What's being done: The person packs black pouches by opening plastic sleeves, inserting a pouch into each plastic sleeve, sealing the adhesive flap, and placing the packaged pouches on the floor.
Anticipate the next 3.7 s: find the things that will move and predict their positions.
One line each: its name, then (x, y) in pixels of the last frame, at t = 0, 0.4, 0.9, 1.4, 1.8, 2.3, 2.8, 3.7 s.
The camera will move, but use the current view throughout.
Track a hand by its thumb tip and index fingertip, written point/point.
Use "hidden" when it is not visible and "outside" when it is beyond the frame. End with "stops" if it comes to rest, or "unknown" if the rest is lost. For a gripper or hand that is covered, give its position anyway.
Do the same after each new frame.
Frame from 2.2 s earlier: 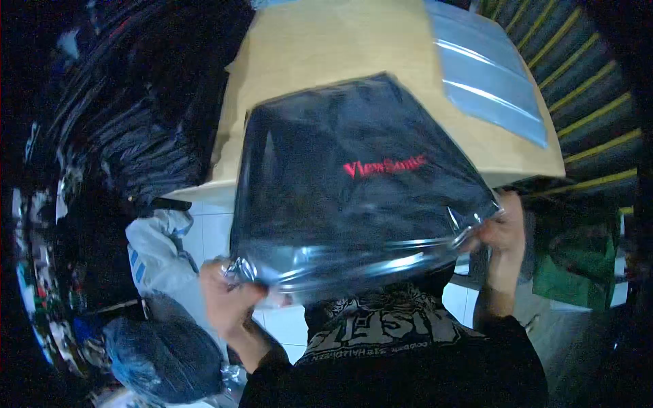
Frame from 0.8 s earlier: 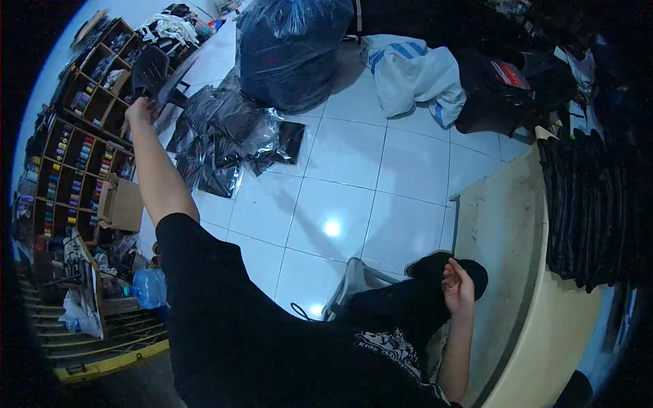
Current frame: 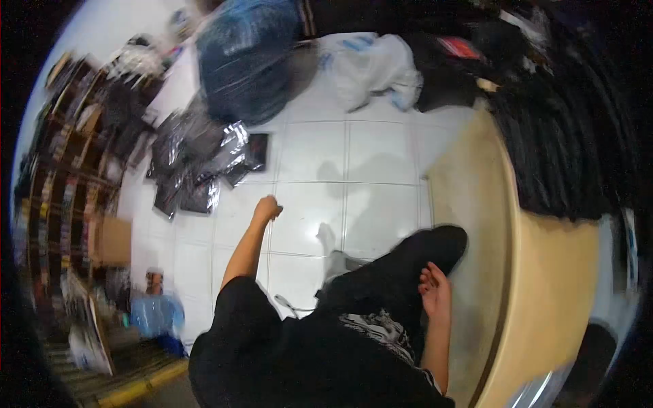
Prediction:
clear plastic sleeve: (541, 390) (541, 390) (541, 390) outside outside outside outside outside
left hand: (280, 207)/(277, 209) (472, 285)/(475, 286) (529, 379)/(528, 381) (528, 396)/(540, 402) (537, 401)/(537, 398) (531, 393)/(544, 401) outside outside
right hand: (437, 270)/(430, 264) (503, 349)/(501, 339) (513, 405)/(515, 407) (518, 407)/outside outside outside unknown

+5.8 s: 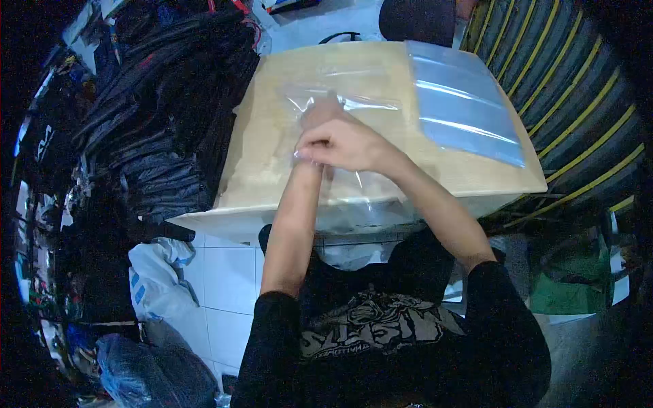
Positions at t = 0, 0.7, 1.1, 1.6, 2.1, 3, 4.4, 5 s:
clear plastic sleeve: (342, 128) (320, 117) (340, 137) (375, 131) (381, 163) (328, 162) (367, 108) (289, 92)
left hand: (341, 107)/(341, 105) (300, 34)/(296, 41) (337, 28)/(318, 50) (363, 41)/(361, 43) (390, 62)/(318, 55) (237, 98)/(255, 82) (366, 87)/(356, 80) (267, 161)/(269, 141)
right hand: (304, 153)/(304, 149) (371, 224)/(367, 212) (347, 268)/(344, 249) (390, 127)/(407, 119) (390, 99)/(402, 94) (355, 88)/(386, 67) (342, 90)/(380, 67) (275, 189)/(270, 173)

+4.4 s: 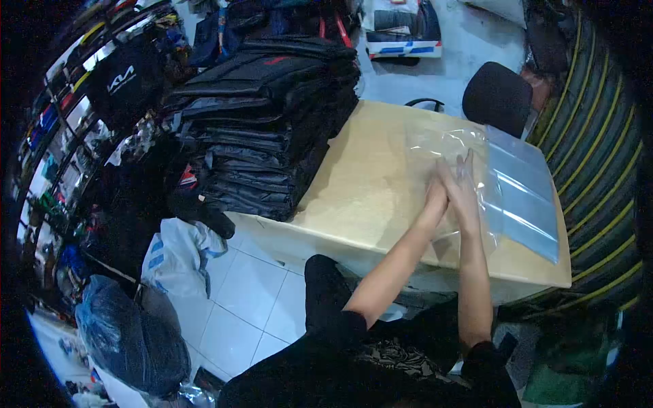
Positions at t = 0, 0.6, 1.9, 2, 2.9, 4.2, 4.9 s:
clear plastic sleeve: (451, 184) (421, 159) (414, 134) (414, 134) (414, 134) (459, 173) (459, 170)
black ViewSonic pouch: (255, 73) (255, 73) (245, 71) (246, 70) (300, 208) (480, 298) (480, 255)
left hand: (455, 166)/(446, 156) (373, 202)/(376, 186) (199, 75)/(189, 94) (198, 80)/(180, 97) (254, 241)/(233, 227) (422, 187)/(426, 181) (436, 187)/(441, 176)
right hand: (440, 164)/(470, 152) (381, 227)/(378, 214) (222, 112)/(223, 97) (216, 110)/(221, 95) (344, 225)/(365, 179) (492, 325)/(507, 273) (479, 251)/(496, 203)

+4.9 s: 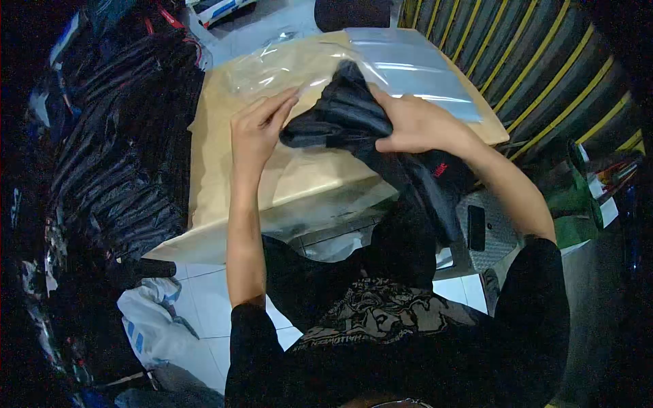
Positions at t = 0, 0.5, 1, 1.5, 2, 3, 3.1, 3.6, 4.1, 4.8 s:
clear plastic sleeve: (301, 69) (274, 91) (267, 101) (298, 81) (323, 85) (302, 121) (314, 131) (326, 136) (323, 130) (329, 128)
black ViewSonic pouch: (393, 148) (377, 157) (345, 163) (352, 172) (349, 154) (304, 131) (304, 127) (307, 111) (304, 115) (313, 116)
left hand: (295, 104)/(294, 90) (328, 118)/(330, 108) (306, 157)/(307, 148) (338, 148)/(336, 125) (373, 130)/(377, 114) (374, 183)/(385, 163) (388, 195)/(397, 176) (398, 224)/(405, 199) (394, 202)/(395, 186) (324, 63)/(319, 58)
right hand: (384, 144)/(378, 88) (339, 131)/(350, 71) (399, 124)/(381, 121) (438, 206)/(424, 171) (409, 143)/(413, 131) (360, 128)/(340, 142) (347, 122)/(328, 138) (336, 111)/(333, 106) (334, 131)/(329, 128) (353, 132)/(345, 132)

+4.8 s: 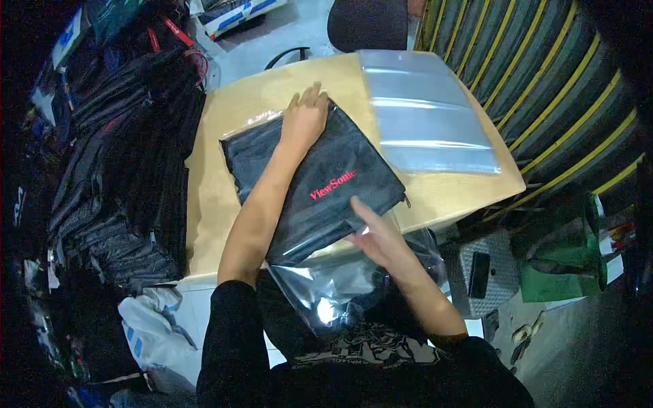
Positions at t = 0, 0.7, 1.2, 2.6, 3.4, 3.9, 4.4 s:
clear plastic sleeve: (324, 209) (318, 211) (317, 197) (313, 216) (315, 228) (325, 252) (314, 332)
black ViewSonic pouch: (311, 178) (308, 183) (306, 169) (299, 181) (305, 199) (321, 228) (309, 318)
left hand: (328, 104)/(324, 98) (335, 122)/(329, 102) (393, 298)/(415, 245) (276, 312)/(265, 296) (270, 341)/(239, 301) (274, 322)/(279, 309) (251, 384)/(245, 374)
right hand: (354, 203)/(346, 195) (333, 216)/(338, 196) (338, 195)/(332, 196) (407, 265)/(422, 246) (422, 305)/(413, 289) (419, 274)/(408, 272) (422, 335)/(417, 317)

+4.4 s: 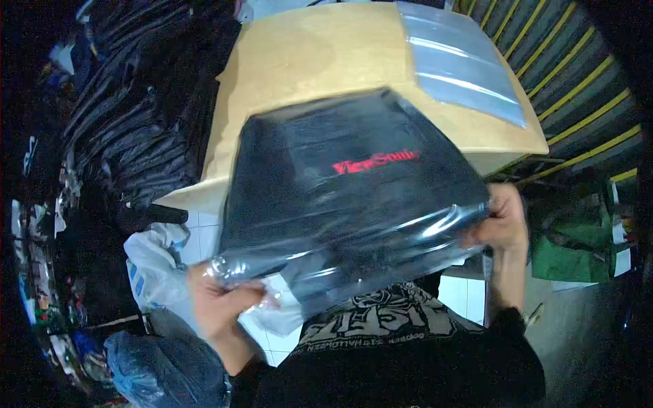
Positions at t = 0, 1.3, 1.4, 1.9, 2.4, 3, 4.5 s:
clear plastic sleeve: (352, 199) outside outside outside outside hidden hidden
black ViewSonic pouch: (349, 178) outside outside outside outside hidden hidden
clear plastic sleeve: (461, 61) (461, 61) (461, 61) (461, 61) (461, 61) (461, 61) (467, 35)
left hand: (256, 285)/(251, 272) outside outside outside (263, 295)/(254, 283) (412, 121)/(416, 112) (347, 69)/(352, 66)
right hand: (462, 235)/(457, 216) (255, 257)/(260, 261) (256, 258)/(261, 262) (274, 251)/(275, 255) (299, 247)/(296, 248) (465, 95)/(468, 86) unknown

